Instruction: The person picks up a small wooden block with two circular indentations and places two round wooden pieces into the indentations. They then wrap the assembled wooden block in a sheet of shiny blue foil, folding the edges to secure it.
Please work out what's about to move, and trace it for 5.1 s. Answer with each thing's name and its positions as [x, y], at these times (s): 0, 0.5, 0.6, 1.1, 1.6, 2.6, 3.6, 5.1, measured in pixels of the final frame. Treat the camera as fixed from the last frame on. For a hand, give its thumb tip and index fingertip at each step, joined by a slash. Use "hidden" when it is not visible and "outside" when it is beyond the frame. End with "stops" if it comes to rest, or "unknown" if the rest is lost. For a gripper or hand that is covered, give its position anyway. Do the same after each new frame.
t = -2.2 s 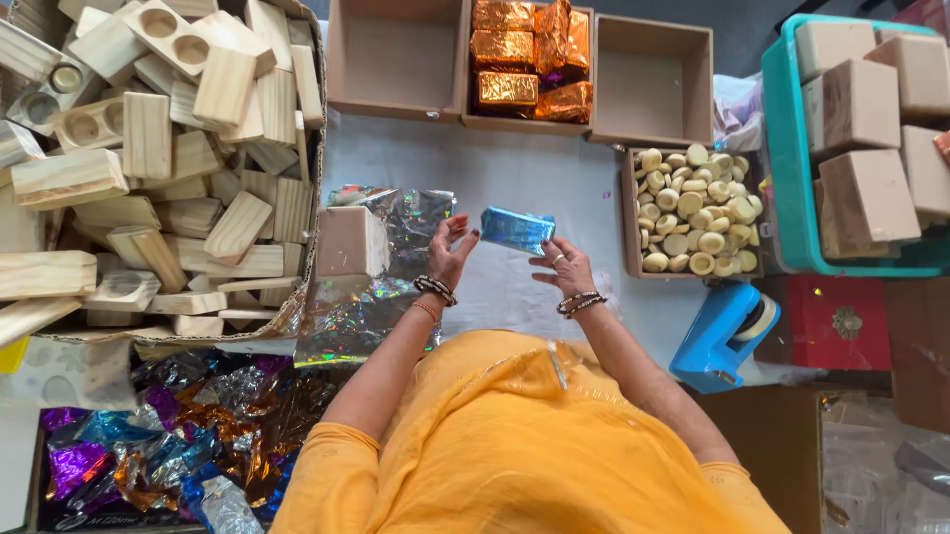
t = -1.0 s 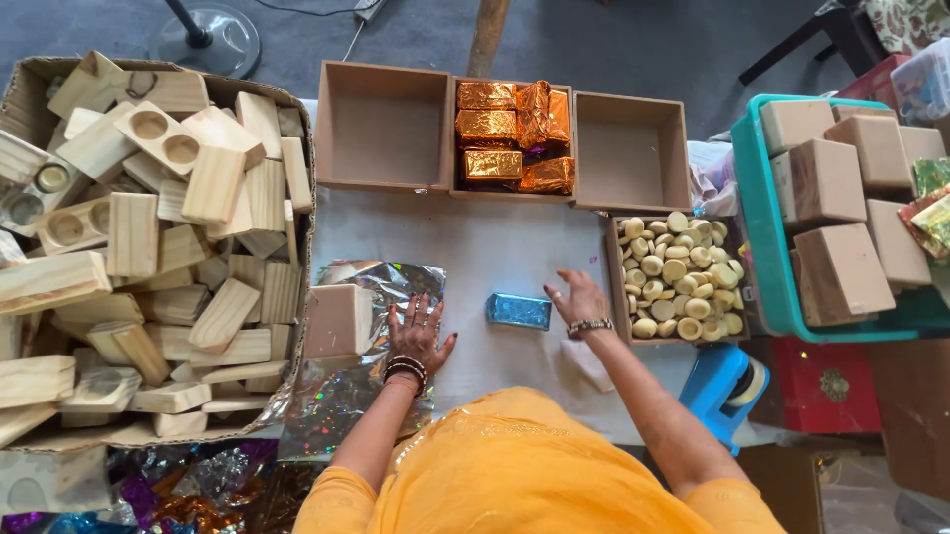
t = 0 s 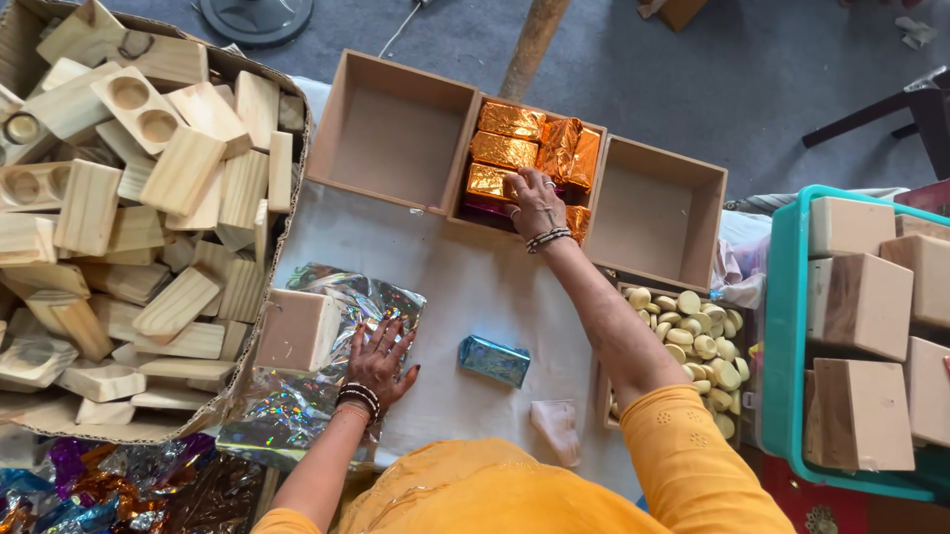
blue foil-wrapped block: [493, 360] [493, 360] [493, 360] [493, 360] [493, 360] [563, 215] [540, 212] [623, 169]
orange foil-wrapped block: [574, 221] [549, 219] [548, 221] [574, 204] [529, 291] stops
right hand: [509, 207]/[510, 182] [560, 223]/[584, 206] [560, 228]/[582, 207] [588, 222]/[594, 183] [543, 311]/[545, 276] [552, 234]/[585, 212] [556, 229]/[542, 196] [632, 192]/[635, 156]

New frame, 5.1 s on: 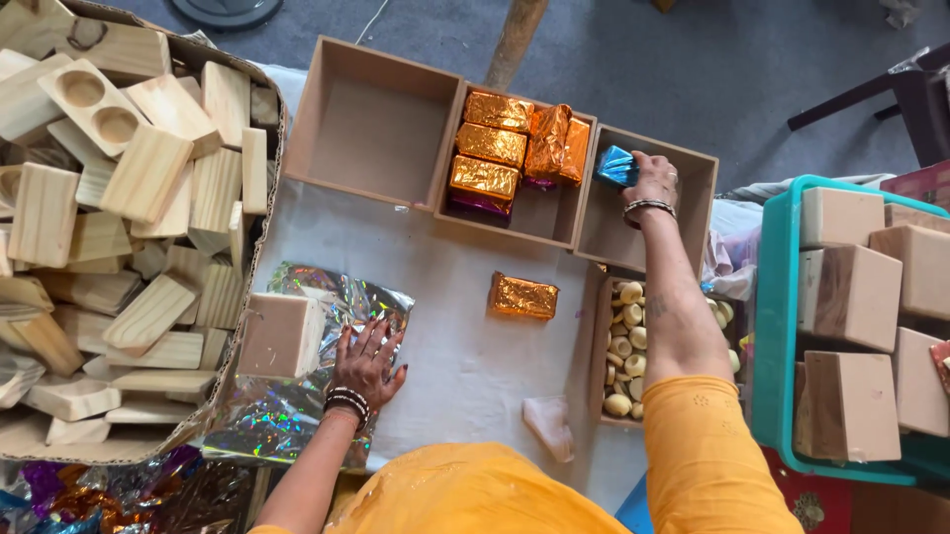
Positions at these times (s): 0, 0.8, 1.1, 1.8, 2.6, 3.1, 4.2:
blue foil-wrapped block: [620, 166] [623, 171] [623, 171] [623, 171] [623, 171] [623, 171] [622, 188]
orange foil-wrapped block: [522, 297] [519, 295] [581, 245] [651, 208] [549, 222] [555, 211] [567, 218]
right hand: [629, 191]/[633, 153] [527, 326]/[521, 277] [586, 269]/[594, 227] [664, 228]/[659, 193] [553, 240]/[563, 207] [577, 222]/[560, 196] [618, 215]/[646, 191]

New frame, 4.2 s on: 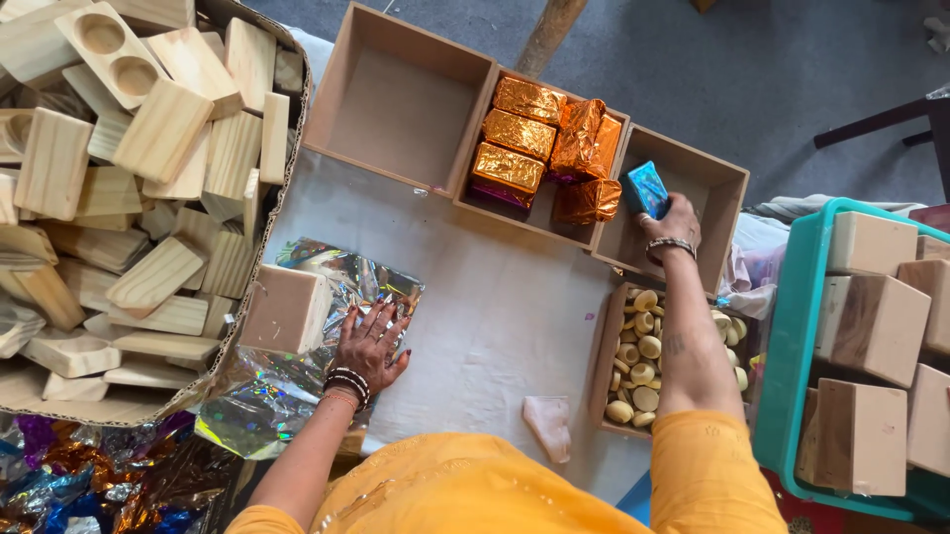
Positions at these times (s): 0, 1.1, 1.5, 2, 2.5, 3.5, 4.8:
blue foil-wrapped block: [647, 190] [554, 202] [573, 215] stops
small pale pink cloth: [546, 424] [546, 424] [546, 424] [546, 424] [546, 424] [546, 424] [543, 364]
left hand: [404, 351]/[405, 316] [405, 354]/[406, 320] [403, 354]/[406, 320] [402, 359]/[396, 326] [455, 419]/[463, 374] [312, 365]/[314, 346] [236, 304]/[233, 239]
right hand: [638, 216]/[670, 195] [563, 220]/[563, 171] [598, 262]/[598, 253] [496, 391]/[494, 369] [512, 378]/[517, 361] [508, 384]/[509, 361] [549, 341]/[548, 320]

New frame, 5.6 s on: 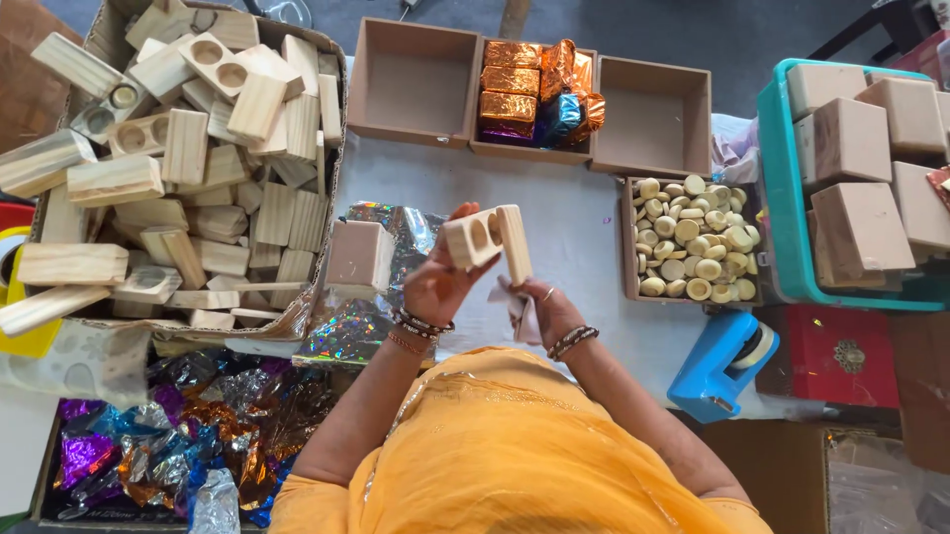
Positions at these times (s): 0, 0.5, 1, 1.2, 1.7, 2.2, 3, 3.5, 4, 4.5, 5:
wooden block with two circular indentations and lid: [488, 240] [506, 251] [504, 263] [514, 257] [528, 305] [541, 311] [567, 311] [548, 307] [532, 289] [511, 287] [518, 277]
small pale pink cloth: [520, 313] [531, 314] [533, 275] [516, 283] [594, 247] [572, 268] [619, 267] [612, 270] [570, 240] [517, 263] [512, 216]
left hand: [446, 268]/[467, 205] [501, 273]/[487, 227] [492, 260]/[507, 240] [490, 246]/[533, 253] [520, 274]/[545, 271] [538, 274]/[550, 263] [560, 282]/[574, 272] [539, 266]/[530, 258] [527, 247]/[542, 236] [516, 247]/[538, 246] [517, 252]/[543, 252]
right hand: [523, 281]/[510, 287] [529, 286]/[523, 290] [540, 285]/[537, 262] [502, 299]/[489, 276] [586, 226]/[574, 240] [549, 248]/[541, 257] [590, 251]/[573, 259] [567, 264]/[551, 239] [549, 240]/[532, 205] [525, 228]/[509, 237] [505, 276]/[498, 253]

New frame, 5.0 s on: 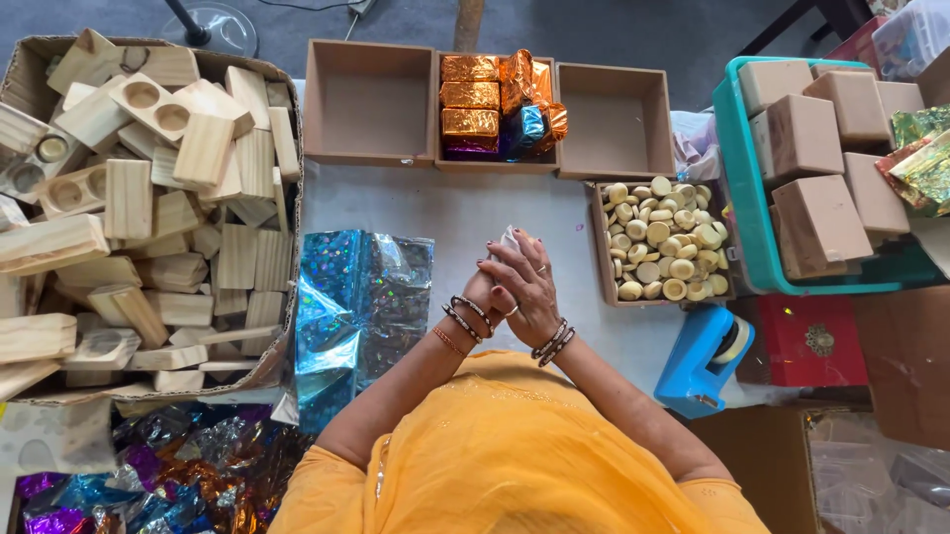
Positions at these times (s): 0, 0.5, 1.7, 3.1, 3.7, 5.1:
wooden block with two circular indentations and lid: [502, 279] [496, 260] [520, 292] [507, 307] [515, 269] [512, 300]
small pale pink cloth: [509, 243] [487, 286] [532, 239] [506, 263] [496, 297] [526, 249]
left hand: [499, 254]/[524, 251] [468, 233]/[509, 241] [519, 272]/[533, 272] [505, 248]/[534, 255] [495, 255]/[515, 249] [511, 253]/[523, 261]
right hand: [493, 284]/[483, 261] [496, 310]/[478, 295] [537, 222]/[522, 228] [509, 265]/[498, 245] [493, 287]/[483, 266] [531, 240]/[514, 236]

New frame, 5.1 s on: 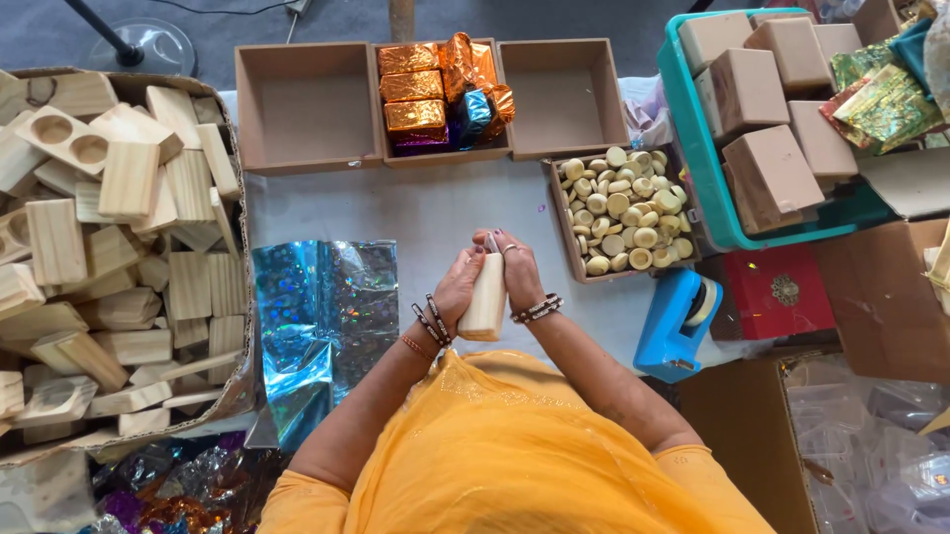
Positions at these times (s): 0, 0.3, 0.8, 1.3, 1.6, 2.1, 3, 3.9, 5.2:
wooden block with two circular indentations and lid: [484, 297] [464, 268] [480, 288] [479, 290] [451, 255] [473, 267] [467, 289] [493, 277] [462, 254]
small pale pink cloth: [493, 243] [486, 259] [468, 218] [477, 213] [449, 258] [488, 211] [458, 254] [487, 214] [484, 299]
left hand: [478, 250]/[492, 256] [452, 229]/[442, 227] [458, 239]/[468, 242] [473, 245]/[482, 253] [433, 225]/[473, 231] [467, 241]/[468, 234] [463, 254]/[482, 244] [490, 253]/[506, 249] [454, 245]/[446, 226]
right hand: [497, 234]/[480, 232] [486, 257]/[471, 249] [469, 218]/[462, 190] [497, 210]/[483, 201] [467, 266]/[459, 243] [496, 216]/[482, 213] [463, 262]/[454, 245] [500, 212]/[489, 206] [493, 261]/[480, 239]

